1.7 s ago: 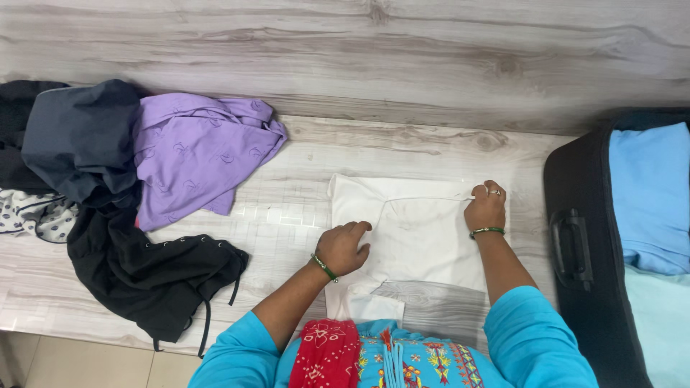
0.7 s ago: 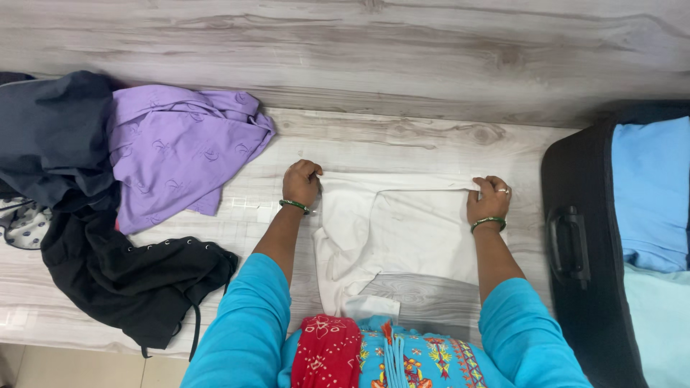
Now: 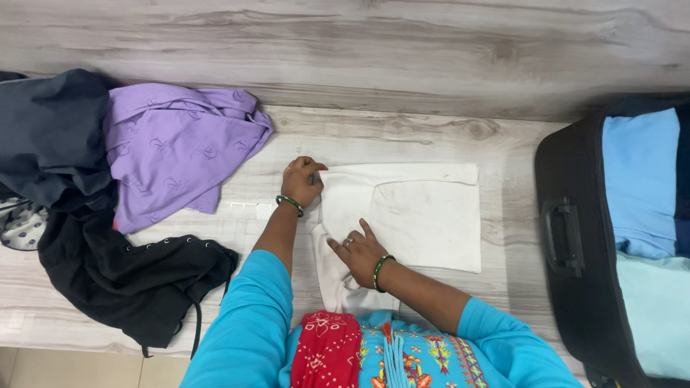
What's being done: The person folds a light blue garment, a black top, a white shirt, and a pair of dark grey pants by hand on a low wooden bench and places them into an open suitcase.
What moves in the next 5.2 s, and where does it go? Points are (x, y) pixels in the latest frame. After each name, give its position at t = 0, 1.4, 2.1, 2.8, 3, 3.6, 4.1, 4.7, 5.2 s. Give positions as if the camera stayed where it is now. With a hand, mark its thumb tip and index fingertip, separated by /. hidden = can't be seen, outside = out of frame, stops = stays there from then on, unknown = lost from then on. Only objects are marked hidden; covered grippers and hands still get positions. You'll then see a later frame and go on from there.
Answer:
white long-sleeved shirt: (397, 216) (390, 211) (391, 216) (389, 199) (390, 196) (389, 196) (377, 197) (382, 197) (386, 195)
left hand: (318, 183)/(324, 172) (368, 198)/(362, 172) (318, 268)/(327, 260) (319, 192)/(318, 187) (315, 191)/(314, 190) (326, 204)/(316, 188) (329, 219)/(315, 205) (363, 242)/(351, 211) (363, 243)/(362, 234)
right hand: (351, 271)/(331, 244) (438, 202)/(441, 193) (459, 265)/(456, 260) (459, 200)/(460, 195) (460, 196)/(467, 193) (341, 320)/(332, 289) (379, 217)/(363, 215) (456, 208)/(434, 206) (448, 209)/(439, 197)

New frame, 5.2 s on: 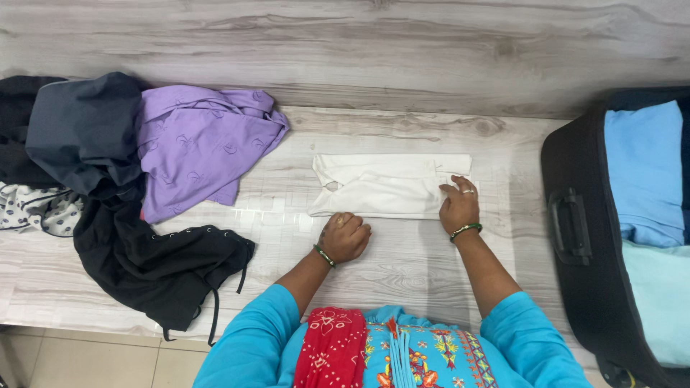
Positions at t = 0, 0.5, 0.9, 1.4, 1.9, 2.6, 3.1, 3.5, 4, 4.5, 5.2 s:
white long-sleeved shirt: (390, 186) (393, 187) (394, 187) (397, 192) (363, 189) (364, 192) (356, 193) (362, 196) (369, 193) (360, 219) (372, 230)
left hand: (369, 232)/(368, 224) (375, 215)/(371, 187) (375, 215)/(371, 187) (383, 222)/(378, 193) (316, 172)/(342, 174) (348, 205)/(341, 172) (338, 206)/(332, 179) (337, 208)/(334, 183) (352, 202)/(344, 185) (309, 195)/(352, 202) (356, 242)/(358, 214)
right hand: (450, 199)/(441, 188) (432, 195)/(451, 173) (433, 188)/(482, 171) (448, 191)/(455, 181) (362, 191)/(373, 168) (412, 191)/(419, 181) (369, 207)/(373, 181) (380, 206)/(398, 195) (384, 191)/(387, 173) (358, 281)/(352, 256) (393, 234)/(396, 238)

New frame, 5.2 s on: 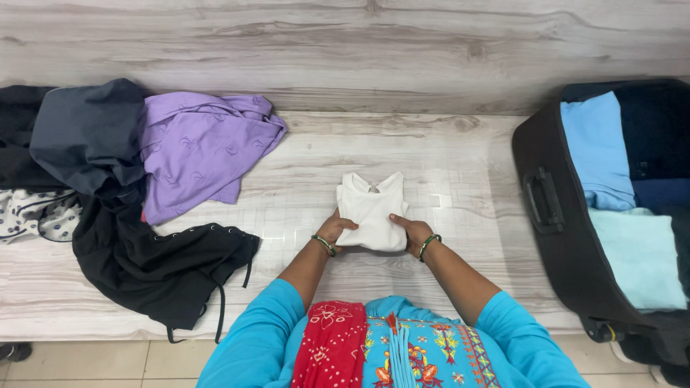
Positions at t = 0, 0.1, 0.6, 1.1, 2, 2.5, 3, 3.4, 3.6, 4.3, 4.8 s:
white long-sleeved shirt: (371, 213) (374, 214) (433, 218) (595, 159) (630, 123) (615, 127) (608, 119) (611, 133) stops
dark grey pants: (88, 136) (88, 136) (88, 136) (88, 136) (88, 136) (88, 136) (88, 136) (88, 136) (88, 136) (88, 136) (107, 132)
left hand: (356, 227)/(355, 204) (360, 227)/(360, 202) (404, 230)/(409, 195) (528, 188)/(524, 136) (587, 156)/(578, 150) (591, 156)/(572, 136) (574, 210)/(567, 178) (413, 185)/(393, 161) (336, 187)/(311, 169) (186, 190)/(170, 179) (129, 162)/(105, 182)
right hand: (390, 216)/(391, 223) (393, 217)/(392, 221) (441, 218)/(453, 198) (599, 167)/(609, 131) (615, 136)/(621, 108) (599, 137)/(606, 115) (596, 147)/(598, 130) (502, 173)/(508, 149) (439, 226)/(444, 198) (431, 264)/(441, 210) (433, 265)/(443, 210)

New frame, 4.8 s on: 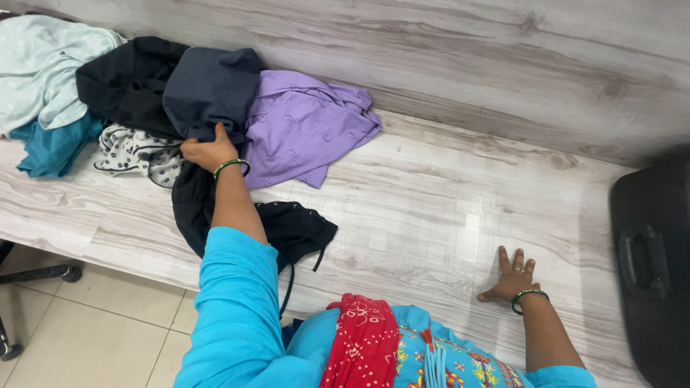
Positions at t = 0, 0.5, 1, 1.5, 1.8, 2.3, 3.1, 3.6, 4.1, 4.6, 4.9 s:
dark grey pants: (212, 92) (256, 102) (315, 116) (319, 120) (361, 150) (392, 171) (427, 187) (480, 191) (498, 219) stops
purple garment: (304, 123) (304, 123) (304, 123) (304, 123) (304, 123) (304, 123) (304, 123) (304, 123) (304, 123) (304, 123) (401, 149)
black lace-up top: (199, 210) (199, 210) (199, 210) (199, 210) (199, 210) (199, 210) (296, 190) (299, 183) (275, 169) (294, 175) (294, 175)
white polka-dot garment: (140, 154) (140, 154) (140, 154) (140, 154) (140, 154) (140, 154) (357, 165) (369, 160) (331, 149) (343, 159) (354, 158)
left hand: (219, 124)/(194, 137) (293, 146)/(281, 141) (347, 175)/(342, 166) (373, 156)/(369, 139) (418, 224)/(419, 204) (417, 273)/(433, 245) (385, 166)/(373, 163) (356, 147)/(345, 146) (339, 157)/(324, 155) (358, 230)/(347, 216) (406, 210)/(411, 187)
right hand: (480, 301)/(502, 247) (480, 299)/(502, 245) (479, 299)/(502, 245) (480, 299)/(504, 245) (459, 218)/(461, 214) (442, 205)/(444, 198) (494, 231)/(496, 224) (595, 236)/(604, 233) (617, 294)/(618, 300) (593, 293)/(600, 302) (587, 294)/(601, 306)

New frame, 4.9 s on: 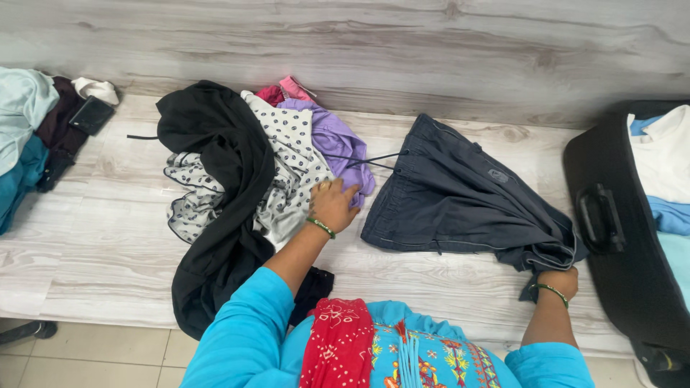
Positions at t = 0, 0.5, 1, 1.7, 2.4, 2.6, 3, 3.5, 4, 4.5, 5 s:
dark grey pants: (458, 196) (455, 199) (450, 195) (423, 199) (379, 210) (382, 206) (386, 200) (390, 212) stops
purple garment: (340, 151) (295, 140) (277, 148) stops
black lace-up top: (239, 199) (214, 200) (191, 217) stops
white polka-dot garment: (291, 170) (246, 153) (241, 181) stops
left hand: (359, 210)/(361, 185) (305, 184)/(300, 165) (357, 194)/(355, 171) (354, 239)/(350, 215) (334, 244)/(314, 224) (332, 245)/(316, 227) (327, 247)/(316, 229) (328, 246)/(317, 229) (327, 246)/(317, 229) (323, 240)/(314, 229) (368, 169)/(368, 146)
right hand: (549, 256)/(564, 265) (548, 254)/(562, 259) (540, 250)/(556, 254) (530, 238)/(537, 235) (476, 226)/(492, 221) (466, 230)/(492, 220) (532, 174)/(542, 167) (540, 134)/(567, 105) (494, 232)/(484, 204) (513, 249)/(515, 247) (499, 223)/(529, 208)

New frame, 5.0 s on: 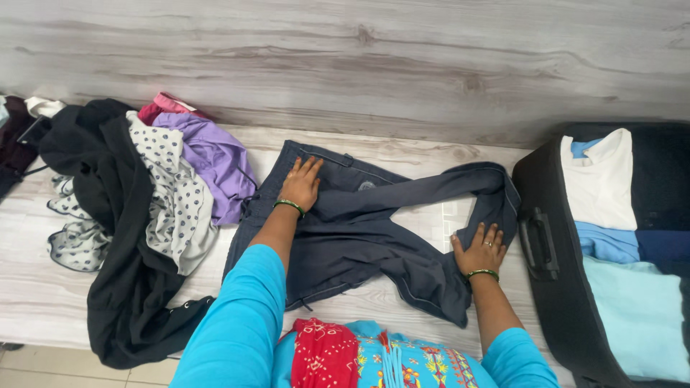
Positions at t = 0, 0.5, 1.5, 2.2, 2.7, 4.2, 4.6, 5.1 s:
dark grey pants: (340, 224) (316, 213) (309, 211) (301, 208) (300, 205) (318, 206) (313, 214) (314, 220)
left hand: (319, 181)/(320, 159) (274, 187)/(248, 162) (256, 192)/(233, 167) (243, 178)/(220, 158) (254, 177)/(220, 157) (273, 231)/(251, 211) (270, 237)/(251, 219) (339, 316)/(330, 284)
right hand: (453, 237)/(485, 223) (461, 252)/(477, 223) (508, 153)/(529, 128) (503, 215)/(503, 214) (500, 173)/(505, 167) (392, 252)/(402, 226) (404, 269)/(414, 242) (426, 292)/(427, 280)

